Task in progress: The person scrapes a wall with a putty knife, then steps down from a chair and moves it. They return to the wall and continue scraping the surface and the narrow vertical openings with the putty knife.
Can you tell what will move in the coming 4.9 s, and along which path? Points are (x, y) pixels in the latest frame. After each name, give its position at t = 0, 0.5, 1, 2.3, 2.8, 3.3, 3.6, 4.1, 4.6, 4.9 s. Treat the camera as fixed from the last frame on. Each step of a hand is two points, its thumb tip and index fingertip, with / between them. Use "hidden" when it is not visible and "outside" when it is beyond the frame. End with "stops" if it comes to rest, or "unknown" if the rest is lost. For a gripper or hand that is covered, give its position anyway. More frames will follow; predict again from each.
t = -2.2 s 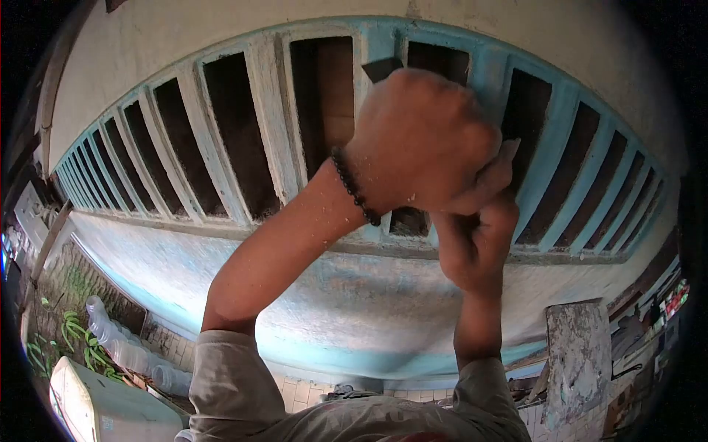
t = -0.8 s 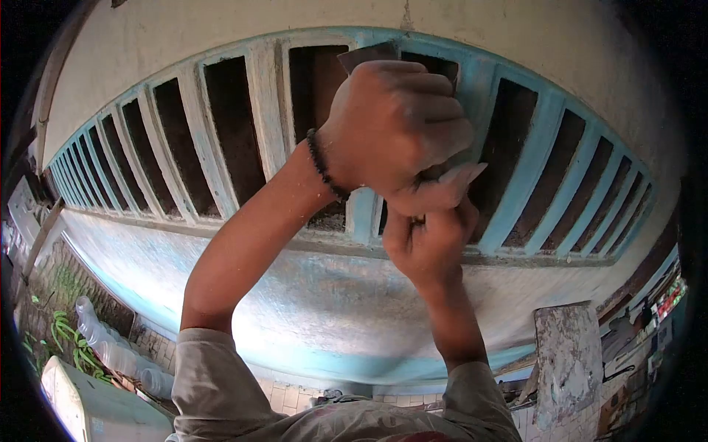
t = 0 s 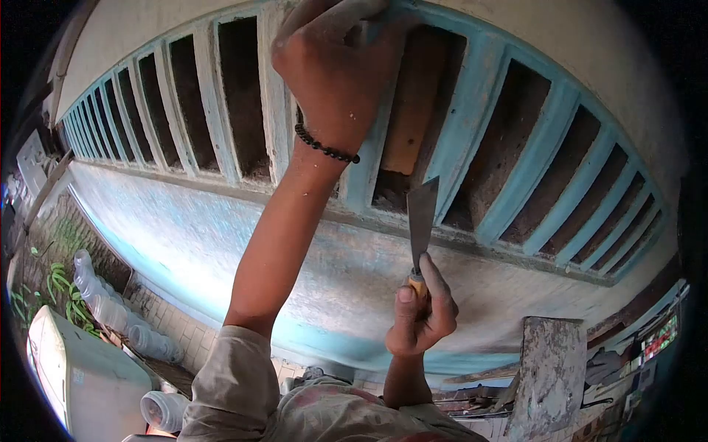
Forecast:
putty knife with wooden handle: (419, 245) (438, 246) (471, 140) (410, 119) (408, 108) (403, 109) (400, 124) (393, 152) (398, 127) (398, 122)
left hand: (408, 14)/(383, 2) (385, 66)/(383, 60) (394, 134)/(399, 137) (369, 156)/(398, 103) (378, 113)/(416, 83) (387, 95)/(415, 80) (388, 110)/(412, 98) (382, 146)/(401, 131) (390, 117)/(405, 104) (390, 102)/(417, 95)
right hand: (409, 289)/(427, 255) (435, 288)/(449, 254) (463, 201)/(474, 155) (416, 163)/(414, 121) (414, 162)/(409, 135) (408, 156)/(408, 149) (404, 169)/(401, 153) (390, 206)/(402, 156) (403, 176)/(398, 147) (406, 171)/(404, 130)

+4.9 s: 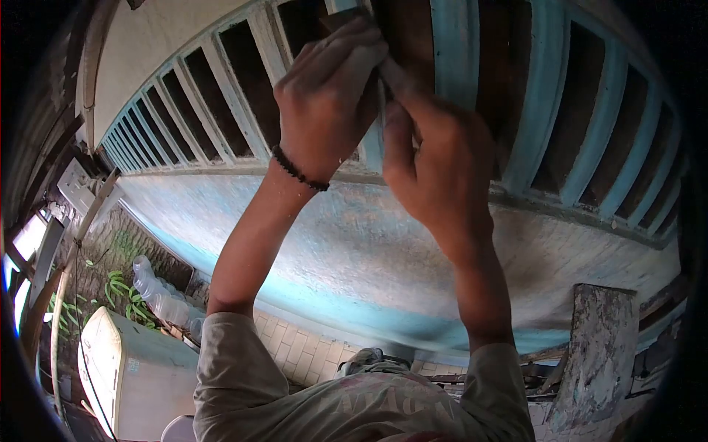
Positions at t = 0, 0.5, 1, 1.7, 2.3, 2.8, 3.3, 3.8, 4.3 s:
putty knife with wooden handle: (379, 73) (387, 92) (386, 117) (393, 103) (391, 115) (387, 94) (388, 120) (385, 130) (381, 99)
left hand: (370, 57)/(388, 44) (378, 88)/(387, 72) (377, 106)/(388, 96) (377, 90)/(395, 80) (380, 107)/(395, 96) (374, 79)/(387, 71) (377, 102)/(389, 97) (376, 119)/(386, 113) (373, 89)/(380, 80)
right hand: (399, 117)/(387, 79) (407, 138)/(396, 101) (397, 163)/(395, 113) (414, 132)/(404, 90) (413, 148)/(401, 112) (408, 130)/(396, 91) (398, 163)/(396, 111) (404, 173)/(393, 129) (398, 152)/(386, 112)

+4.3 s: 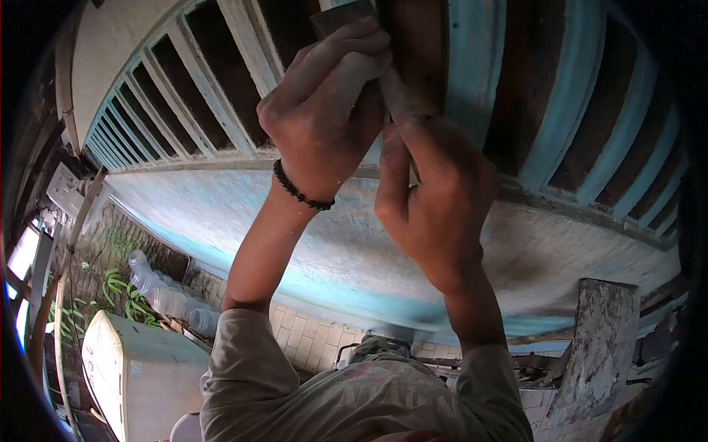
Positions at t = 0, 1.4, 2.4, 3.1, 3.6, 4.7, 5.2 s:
putty knife with wooden handle: (382, 80) (399, 94) (396, 109) (388, 126) (383, 149) (384, 138) (391, 138)
left hand: (370, 67)/(381, 56) (403, 110)/(391, 82) (402, 110)/(394, 93) (389, 132)/(380, 110) (385, 166)/(377, 144) (365, 148)/(381, 117) (372, 148)/(389, 118)
right hand: (403, 145)/(388, 96) (415, 147)/(414, 106) (416, 147)/(406, 100) (401, 169)/(399, 119) (395, 200)/(397, 164) (397, 185)/(395, 132) (407, 184)/(403, 128)

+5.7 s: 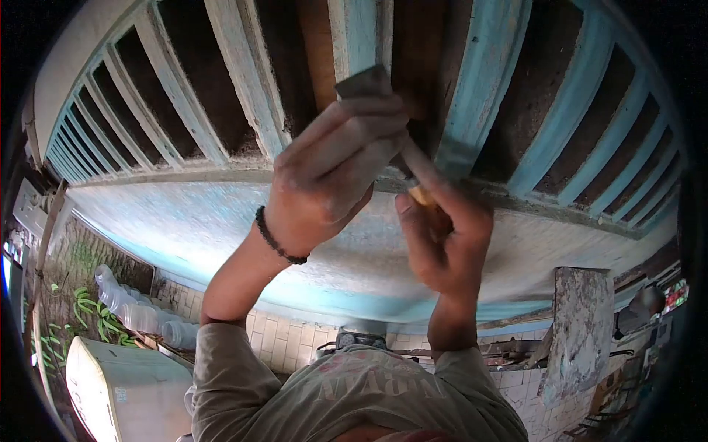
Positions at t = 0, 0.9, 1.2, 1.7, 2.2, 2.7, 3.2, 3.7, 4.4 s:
putty knife with wooden handle: (395, 152) (397, 133) (400, 136) (395, 189) (392, 192) (400, 189) (398, 186) stops
left hand: (376, 153)/(396, 133) (388, 114)/(403, 111) (389, 113)/(406, 113) (375, 194)/(395, 174) (375, 189)/(392, 177) (379, 183)/(401, 173) (379, 176)/(396, 170) (375, 181)/(394, 172) (383, 184)/(393, 167)
right hand: (406, 196)/(408, 143) (407, 181)/(412, 126) (411, 180)/(414, 127) (404, 225)/(404, 181) (398, 225)/(403, 180) (409, 225)/(412, 179) (406, 221)/(411, 176) (405, 222)/(407, 177) (403, 217)/(404, 171)

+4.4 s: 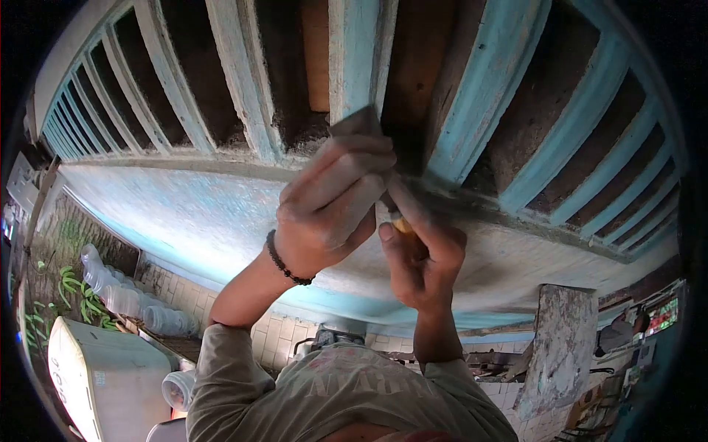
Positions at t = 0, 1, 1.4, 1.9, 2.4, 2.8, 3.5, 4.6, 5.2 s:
putty knife with wooden handle: (383, 190) (391, 192) (386, 195) (376, 204) (377, 189) (376, 201) (379, 212) (375, 222) (382, 216)
left hand: (369, 189)/(381, 173) (371, 180)/(382, 179) (371, 192)/(377, 182) (360, 192)/(370, 186) (358, 176)/(371, 175) (357, 185)/(371, 184) (364, 206)/(376, 193) (359, 203)/(371, 204) (366, 202)/(375, 201)
right hand: (387, 226)/(392, 178) (395, 229)/(400, 182) (392, 227)/(393, 180) (379, 237)/(385, 188) (384, 225)/(391, 171) (381, 233)/(388, 186) (386, 241)/(388, 195) (381, 251)/(385, 204) (386, 252)/(392, 202)

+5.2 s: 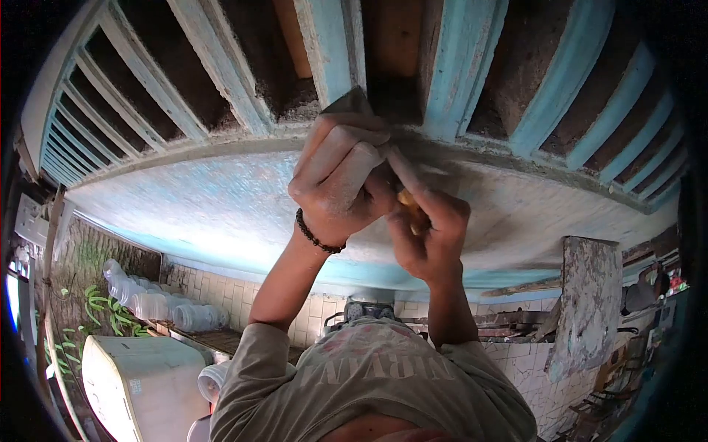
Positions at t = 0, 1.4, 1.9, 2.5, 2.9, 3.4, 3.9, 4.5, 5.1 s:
putty knife with wooden handle: (384, 170) (381, 184) (376, 185) (380, 186) (384, 181) (380, 170) (377, 174) (378, 186) (382, 191)
left hand: (365, 158)/(373, 155) (368, 172)/(375, 168) (355, 168)/(369, 165) (364, 174)/(373, 172) (368, 170)/(373, 165) (359, 204)/(370, 161) (381, 191)/(370, 161) (367, 188)/(373, 176) (366, 187)/(374, 180)
right hand: (394, 209)/(393, 154) (386, 212)/(387, 169) (387, 215)/(381, 171) (388, 213)/(387, 171) (390, 208)/(388, 167) (389, 207)/(385, 165) (387, 209)/(385, 162) (391, 219)/(388, 175) (398, 227)/(392, 179)

